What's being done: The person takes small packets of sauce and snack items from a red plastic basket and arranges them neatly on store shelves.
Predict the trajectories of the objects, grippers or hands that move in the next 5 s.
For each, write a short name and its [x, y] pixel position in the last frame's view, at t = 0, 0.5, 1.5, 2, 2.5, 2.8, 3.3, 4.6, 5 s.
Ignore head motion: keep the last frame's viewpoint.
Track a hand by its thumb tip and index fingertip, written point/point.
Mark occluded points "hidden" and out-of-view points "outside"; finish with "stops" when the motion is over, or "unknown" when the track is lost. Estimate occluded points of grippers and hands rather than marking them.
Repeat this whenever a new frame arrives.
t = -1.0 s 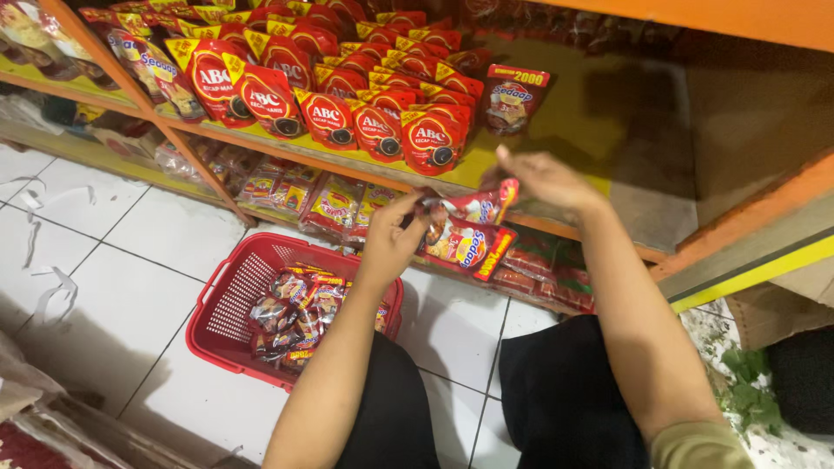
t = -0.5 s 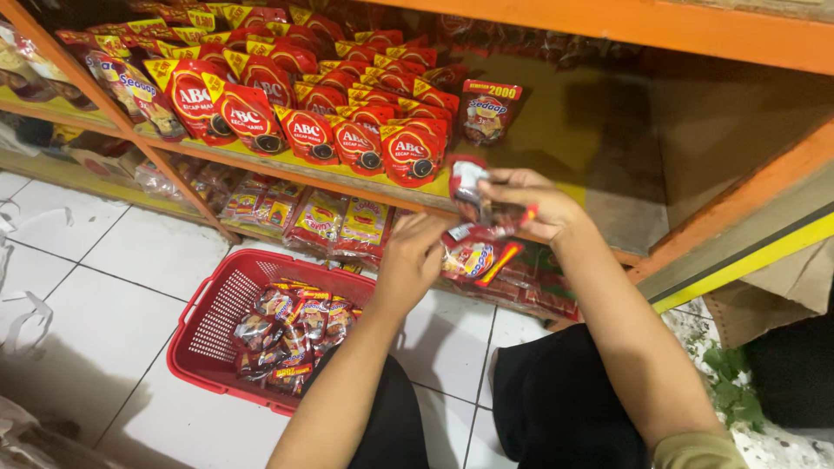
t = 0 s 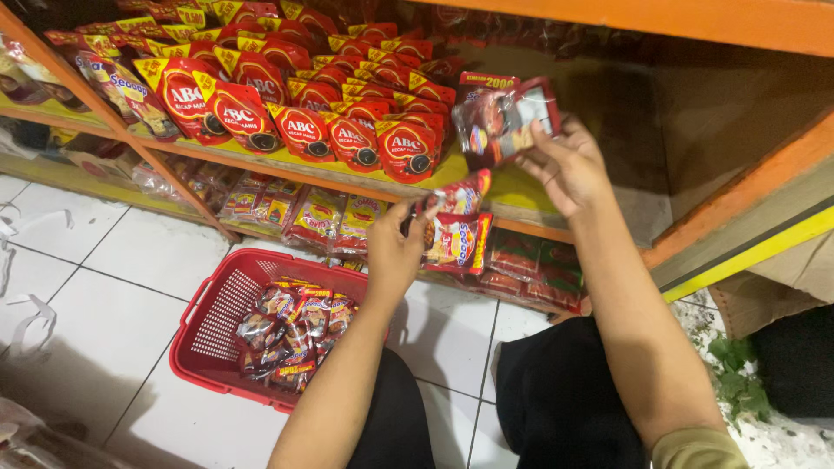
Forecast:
red Sedaap sauce pouch: [508, 120] [411, 200] [474, 129] [476, 101] [439, 106] stops
red Sedaap sauce pouch: [459, 197] [440, 194] [408, 188] [400, 190] [400, 196] [410, 191] [462, 153] [480, 111] [470, 122]
red Sedaap sauce pouch: [456, 242] [440, 245] [435, 237] [433, 239] [438, 239] [444, 242] [444, 248] [438, 253] [438, 253]
left hand: [428, 213]/[426, 201] [399, 203]/[404, 195] [405, 204]/[407, 197] [407, 207]/[408, 199] [408, 207]/[408, 189] [421, 208]/[420, 192] [427, 214]/[425, 203] [421, 218]/[424, 208] [421, 218]/[421, 205]
right hand: [535, 128]/[539, 114] [457, 195]/[447, 178] [474, 148]/[491, 136] [475, 133]/[494, 118] [463, 178]/[462, 166] [462, 167]/[462, 165] [494, 127]/[491, 112] [486, 121]/[494, 122] [474, 144]/[487, 128]

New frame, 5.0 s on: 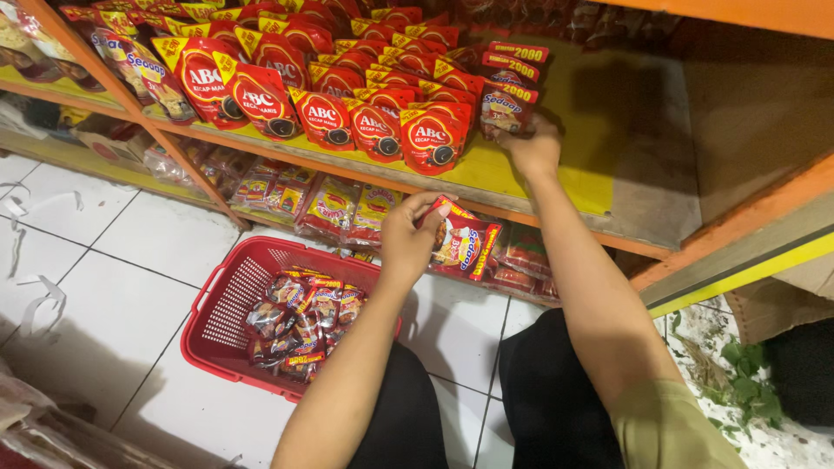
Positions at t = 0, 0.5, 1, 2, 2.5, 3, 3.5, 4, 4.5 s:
red Sedaap sauce pouch: [506, 109] [505, 104] [512, 92] stops
red Sedaap sauce pouch: [463, 244] [460, 244] [458, 225] [505, 135] [516, 114] [505, 103] [516, 95] [502, 107] [499, 101]
red Sedaap sauce pouch: hidden hidden hidden [429, 217] [436, 225] [442, 224] [439, 228] [434, 219] [475, 155]
left hand: [447, 208]/[446, 195] [443, 210]/[444, 198] [429, 191]/[427, 181] [412, 185]/[411, 183] [419, 193]/[418, 189] [423, 193]/[423, 188] [421, 197]/[423, 189] [413, 190]/[415, 185] [399, 179]/[407, 163]
right hand: [498, 135]/[512, 118] [499, 130]/[513, 125] [494, 190]/[489, 192] [515, 140]/[544, 102] [501, 149]/[517, 137] [482, 132]/[510, 109] [496, 121]/[528, 94] [505, 122]/[519, 122] [501, 148]/[492, 159]

